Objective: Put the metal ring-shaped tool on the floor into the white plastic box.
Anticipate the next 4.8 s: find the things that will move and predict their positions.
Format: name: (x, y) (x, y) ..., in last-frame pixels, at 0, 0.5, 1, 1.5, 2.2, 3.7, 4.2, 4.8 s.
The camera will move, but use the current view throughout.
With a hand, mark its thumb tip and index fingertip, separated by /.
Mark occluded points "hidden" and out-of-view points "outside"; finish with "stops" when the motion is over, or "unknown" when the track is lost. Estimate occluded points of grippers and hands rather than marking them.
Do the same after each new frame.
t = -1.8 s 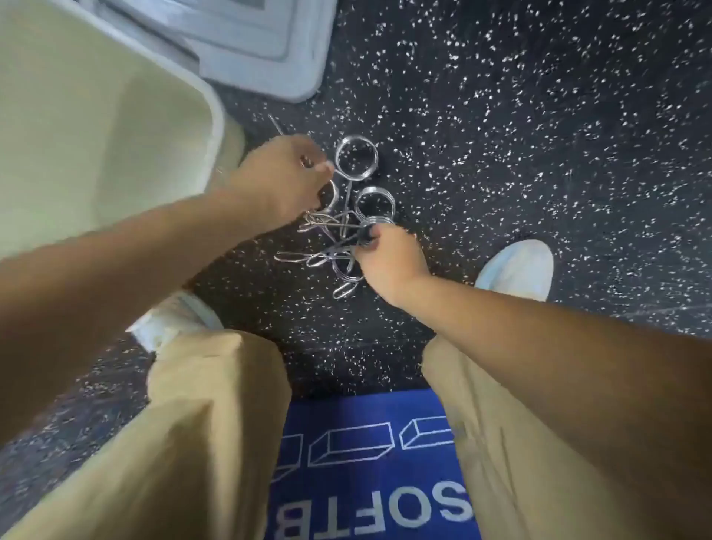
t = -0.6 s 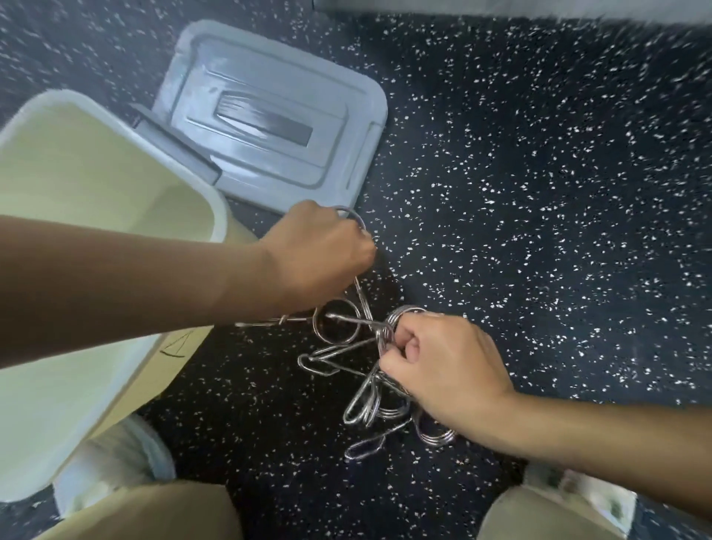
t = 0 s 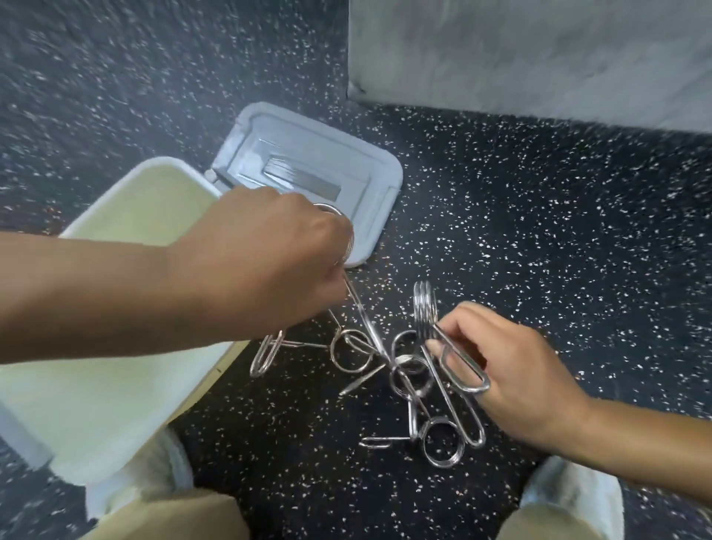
metal spring collar clip: (330, 247) (93, 315) (134, 345) (168, 347) (152, 347) stops
metal spring collar clip: (429, 325) (340, 267) (182, 262) (221, 265) (205, 264) stops
metal spring collar clip: (349, 347) (349, 347) (349, 347) (349, 347) (349, 347) (350, 348) (364, 339) (354, 312)
metal spring collar clip: (411, 380) (411, 380) (411, 380) (411, 380) (411, 380) (445, 369) (480, 347) (487, 311)
left hand: (331, 260)/(304, 257) (119, 318)/(82, 330) (139, 326)/(113, 330) (151, 332)/(164, 333) (161, 301)/(127, 320) (332, 354)/(338, 350) (364, 362)/(361, 358) (387, 322)/(347, 332)
right hand: (436, 344)/(444, 350) (316, 288)/(301, 284) (195, 253)/(174, 260) (230, 247)/(235, 261) (201, 254)/(188, 259) (461, 359)/(458, 355) (485, 332)/(487, 327) (504, 304)/(495, 283)

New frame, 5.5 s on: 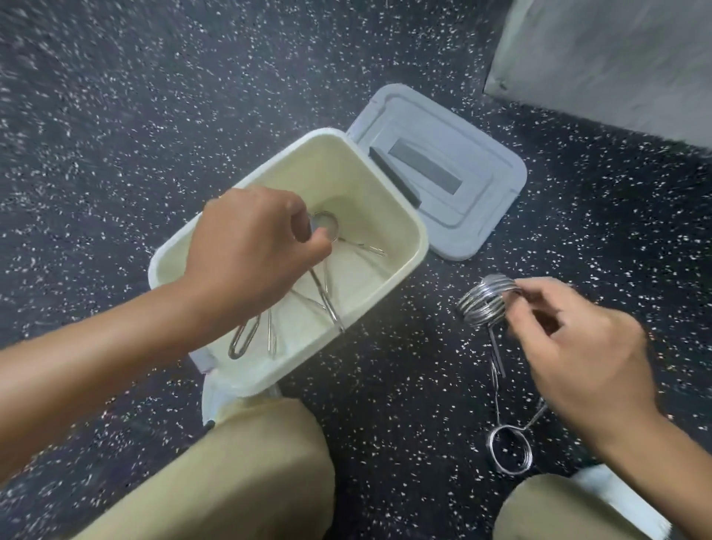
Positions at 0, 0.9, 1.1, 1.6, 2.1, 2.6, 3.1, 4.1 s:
metal spring collar clip: (291, 256) (276, 295) (279, 294) (269, 290) stops
metal spring collar clip: (489, 301) (330, 222) (305, 218) (321, 239) stops
left hand: (326, 225)/(303, 247) (277, 272)/(274, 269) (284, 270)/(274, 265) (278, 284)/(245, 296) (295, 276)/(257, 284) (369, 267)/(332, 284) (488, 406)/(454, 401) (487, 435)/(480, 450)
right hand: (513, 294)/(511, 291) (342, 194)/(385, 216) (315, 191)/(347, 203) (342, 230)/(341, 233) (346, 224)/(341, 224) (393, 197)/(415, 223) (527, 263)/(539, 293) (519, 282)/(529, 289)

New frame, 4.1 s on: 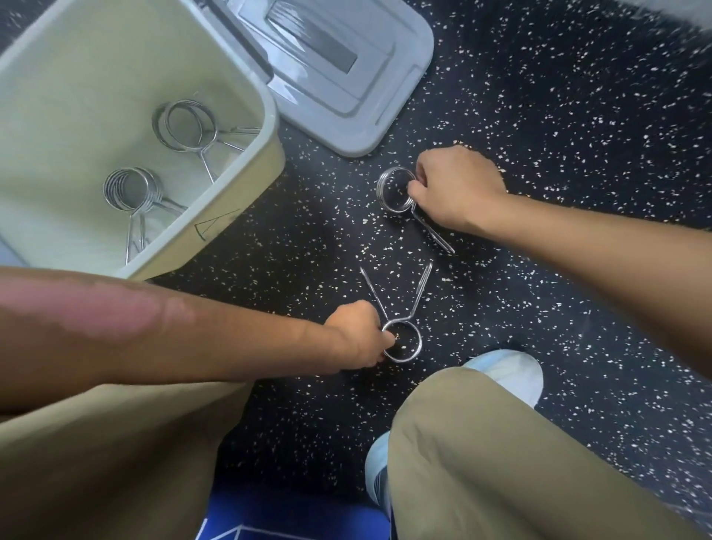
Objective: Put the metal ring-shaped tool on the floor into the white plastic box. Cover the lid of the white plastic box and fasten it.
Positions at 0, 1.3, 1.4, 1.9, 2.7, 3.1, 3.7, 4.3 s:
metal spring collar clip: (400, 334) (86, 184) (39, 139) (94, 170) (104, 187) stops
metal spring collar clip: (399, 194) (344, 115) (310, 109) (236, 120) (129, 100) (175, 130) (140, 111) (140, 111)
left hand: (385, 334)/(378, 348) (88, 152)/(90, 157) (43, 104)/(44, 105) (75, 129)/(105, 144) (85, 153)/(112, 162) (84, 150)/(122, 152) (112, 148)/(115, 139) (140, 161)/(154, 142)
right hand: (415, 175)/(429, 184) (360, 106)/(386, 151) (327, 97)/(366, 146) (256, 111)/(301, 143) (153, 74)/(167, 94) (226, 137)/(211, 133) (98, 19)/(128, 57) (310, 23)/(333, 9)

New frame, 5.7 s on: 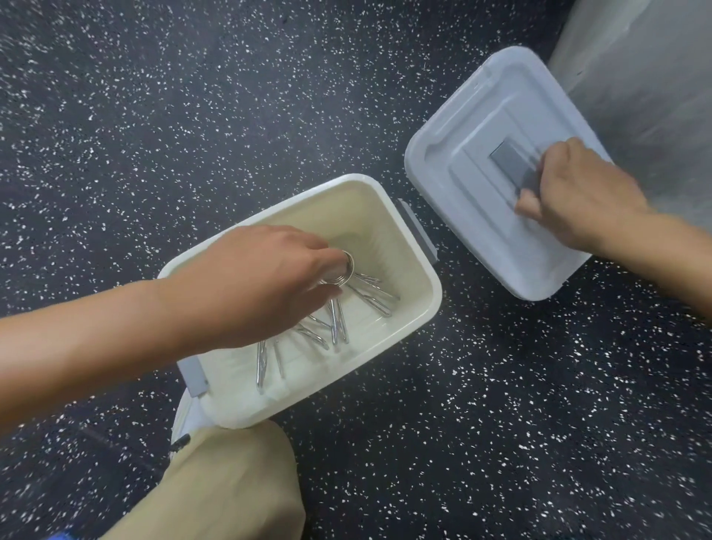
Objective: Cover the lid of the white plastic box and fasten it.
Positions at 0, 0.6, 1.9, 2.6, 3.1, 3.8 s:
gray plastic lid with handle: (517, 173) (420, 238) (291, 295) (303, 289) stops
left hand: (347, 289)/(349, 273) (303, 190)/(223, 234) (197, 348)/(186, 361) (197, 350)/(171, 371) (276, 336)/(242, 369) (385, 344)/(359, 351)
right hand: (518, 187)/(554, 165) (430, 240)/(457, 216) (311, 256)/(317, 232) (380, 242)/(391, 242) (395, 250)/(397, 228) (433, 312)/(421, 299)

